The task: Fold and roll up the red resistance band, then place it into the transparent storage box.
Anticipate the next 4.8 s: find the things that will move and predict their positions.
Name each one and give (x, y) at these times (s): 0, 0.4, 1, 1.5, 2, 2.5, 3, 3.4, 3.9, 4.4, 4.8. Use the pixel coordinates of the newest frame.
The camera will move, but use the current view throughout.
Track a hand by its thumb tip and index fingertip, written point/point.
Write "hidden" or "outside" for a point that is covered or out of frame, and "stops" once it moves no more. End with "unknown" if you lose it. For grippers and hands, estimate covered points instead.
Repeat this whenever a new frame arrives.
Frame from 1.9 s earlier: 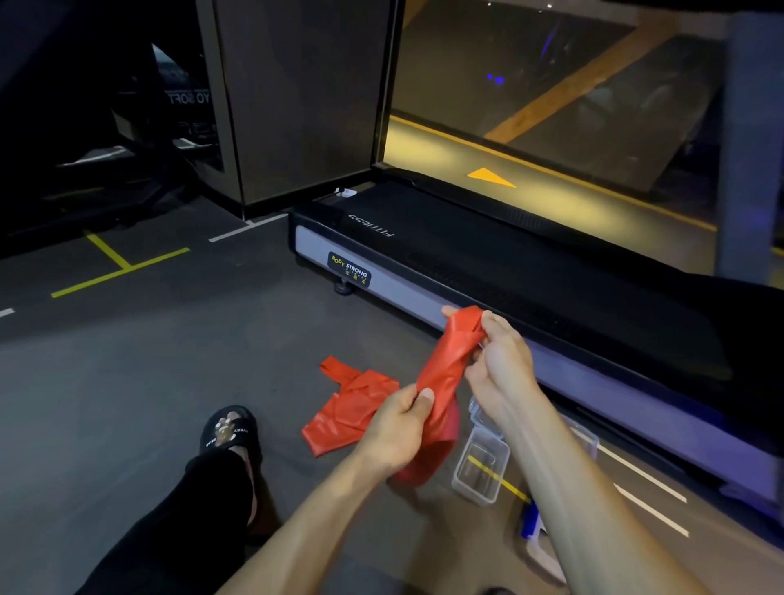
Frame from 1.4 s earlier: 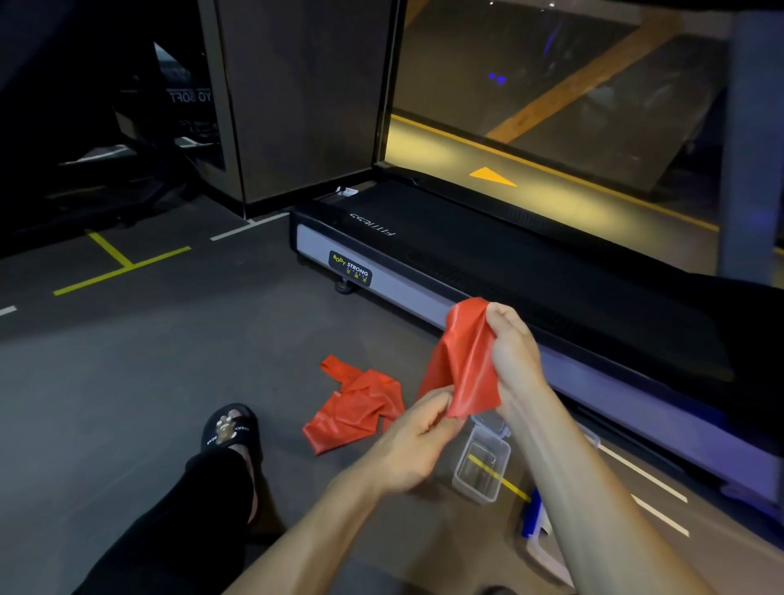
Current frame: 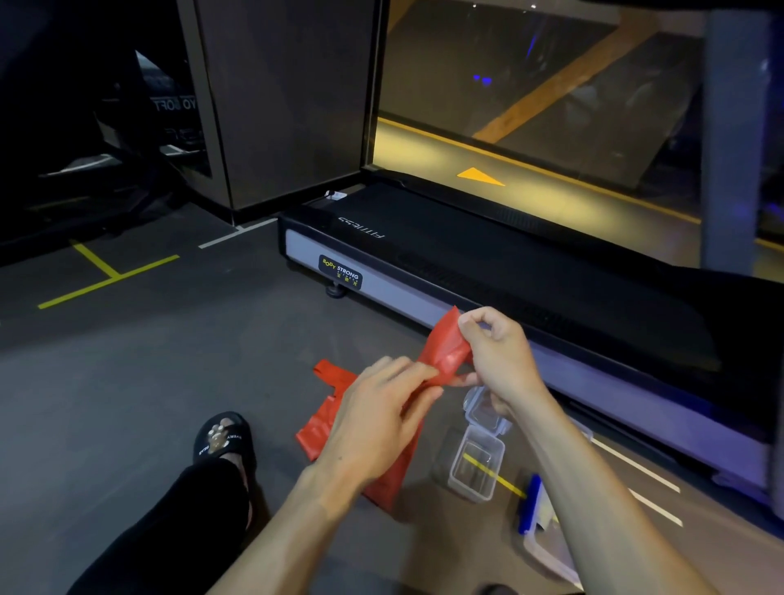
red resistance band: (431, 368) (409, 419) (407, 428) (394, 430) (390, 428) (397, 425) (398, 423) (398, 423) (398, 424) (389, 416) (392, 412)
left hand: (442, 386)/(439, 379) (422, 372)/(418, 369) (413, 373)/(421, 370) (399, 365)/(407, 367) (400, 366)/(407, 366) (390, 359)/(393, 335) (392, 361)/(393, 342) (398, 362)/(398, 342) (396, 359)/(395, 340) (381, 349)/(382, 327) (384, 346)/(385, 329)
right hand: (463, 323)/(455, 330) (428, 344)/(425, 352) (422, 354)/(418, 359) (408, 382)/(421, 356) (410, 371)/(413, 365) (415, 362)/(425, 363) (415, 348)/(427, 354) (415, 346)/(428, 351) (412, 349)/(425, 353) stops

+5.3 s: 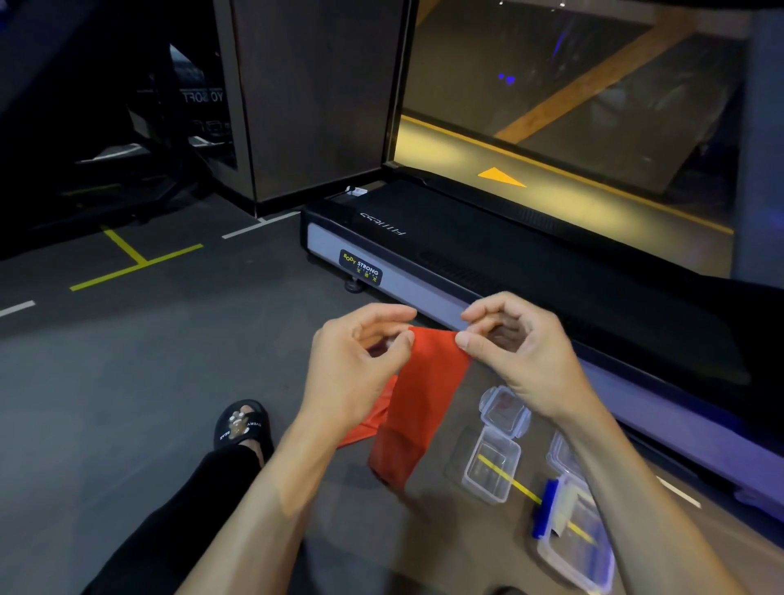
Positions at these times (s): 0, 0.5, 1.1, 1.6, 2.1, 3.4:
red resistance band: (416, 405) (428, 404) (429, 399) (411, 400) (410, 397) (511, 390)
left hand: (409, 336)/(413, 316) (427, 340)/(426, 313) (431, 337)/(438, 344) (433, 336)/(437, 350) (445, 351)/(460, 363) (472, 390)/(470, 385)
right hand: (457, 341)/(465, 322) (439, 335)/(442, 337) (449, 323)/(452, 330) (463, 319)/(443, 333) (440, 340)/(427, 337) (531, 292)/(527, 290)

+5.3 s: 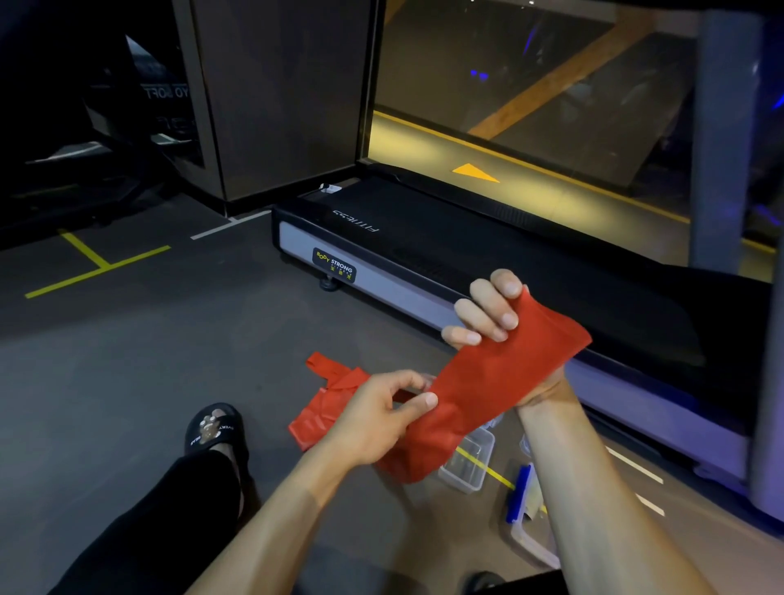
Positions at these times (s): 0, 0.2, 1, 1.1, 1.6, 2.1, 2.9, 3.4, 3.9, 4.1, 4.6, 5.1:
red resistance band: (463, 393) (466, 395) (457, 385) (454, 383) (370, 424) (371, 439) (404, 415) (405, 418) (393, 424) (373, 442) (374, 436) (408, 412)
left hand: (440, 395)/(438, 402) (434, 396)/(431, 404) (423, 389)/(417, 397) (424, 386)/(417, 394) (392, 386)/(386, 391) (381, 403)/(370, 413) (389, 405)/(384, 412) (387, 410)/(380, 418) (387, 401)/(385, 411) (386, 412)/(381, 423) (386, 395)/(370, 412) (392, 415)/(387, 432)

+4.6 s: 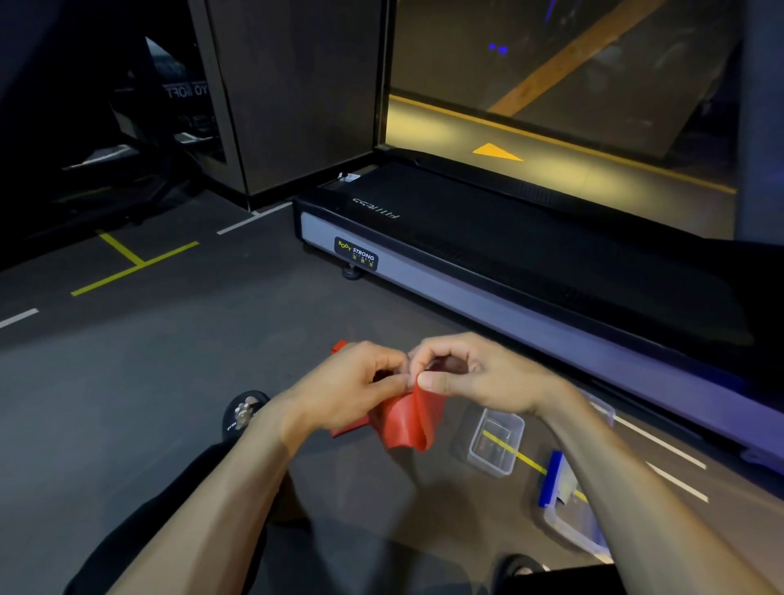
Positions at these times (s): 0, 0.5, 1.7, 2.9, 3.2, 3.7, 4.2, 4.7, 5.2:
red resistance band: (404, 420) (438, 396) (430, 366) (440, 387) (444, 382) (440, 375) (434, 361) (439, 377) (401, 404)
left hand: (415, 379)/(399, 396) (421, 399)/(417, 415) (431, 384)/(420, 355) (421, 410)/(430, 383) (425, 411)/(435, 389) (420, 391)/(416, 393) (405, 371)/(398, 373) (400, 369)/(397, 375) (385, 378)/(389, 385)
right hand: (416, 380)/(415, 382) (455, 360)/(454, 366) (455, 336)/(453, 340) (465, 319)/(462, 322) (468, 314)/(466, 320) (502, 307)/(501, 309) (503, 318)/(501, 322) (505, 347)/(503, 354) (476, 368)/(474, 373)

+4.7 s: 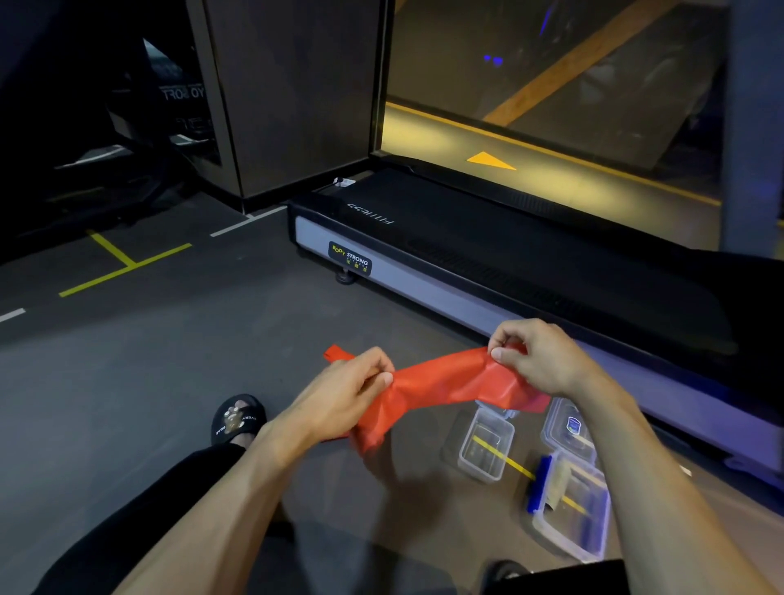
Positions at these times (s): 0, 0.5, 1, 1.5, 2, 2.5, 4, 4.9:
red resistance band: (429, 382) (390, 408) (379, 417) (377, 422) (375, 417) (401, 415) (425, 395) (430, 379)
left hand: (390, 374)/(388, 379) (376, 382)/(379, 388) (390, 382)/(392, 391) (397, 381)/(393, 389) (387, 374)/(386, 382) (384, 394)/(389, 401) (411, 424)/(415, 410) (405, 392)/(399, 378)
right hand: (493, 352)/(492, 359) (465, 373)/(463, 378) (405, 373)/(402, 375) (397, 384)/(393, 386) (388, 374)/(387, 376) (419, 366)/(415, 366) (443, 330)/(440, 332) (479, 320)/(475, 323)

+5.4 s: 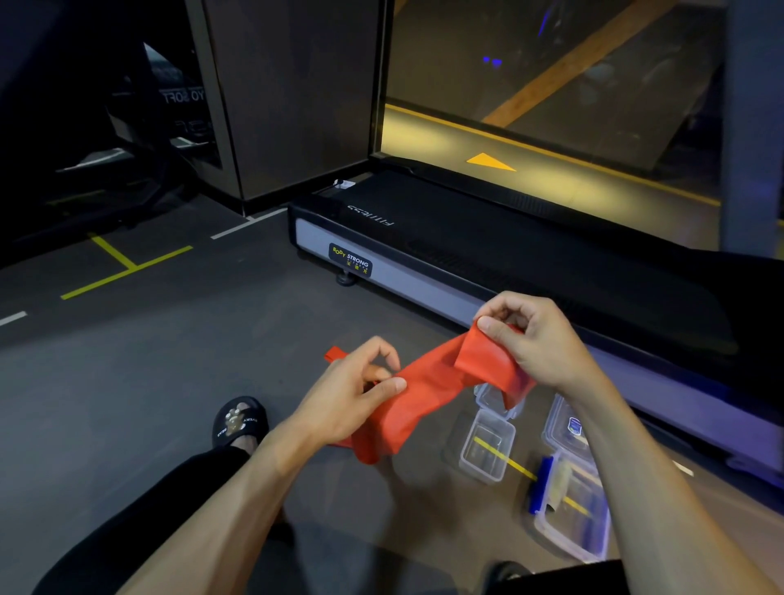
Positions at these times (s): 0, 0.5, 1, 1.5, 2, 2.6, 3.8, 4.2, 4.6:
red resistance band: (429, 380) (424, 381) (386, 415) (373, 418) (390, 412) (406, 397) (365, 431) (396, 382) (386, 393)
left hand: (405, 383)/(394, 374) (398, 373)/(395, 383) (387, 382)/(383, 392) (393, 383)/(385, 389) (395, 380)/(382, 383) (385, 387)/(383, 390) (387, 381)/(379, 392) (390, 375)/(388, 383) (388, 371)/(381, 379)
right hand: (480, 323)/(478, 325) (480, 329)/(477, 334) (438, 349)/(436, 352) (393, 374)/(391, 377) (398, 377)/(395, 380) (436, 360)/(433, 364) (391, 388)/(388, 392) (437, 347)/(435, 350) (437, 347)/(435, 350)

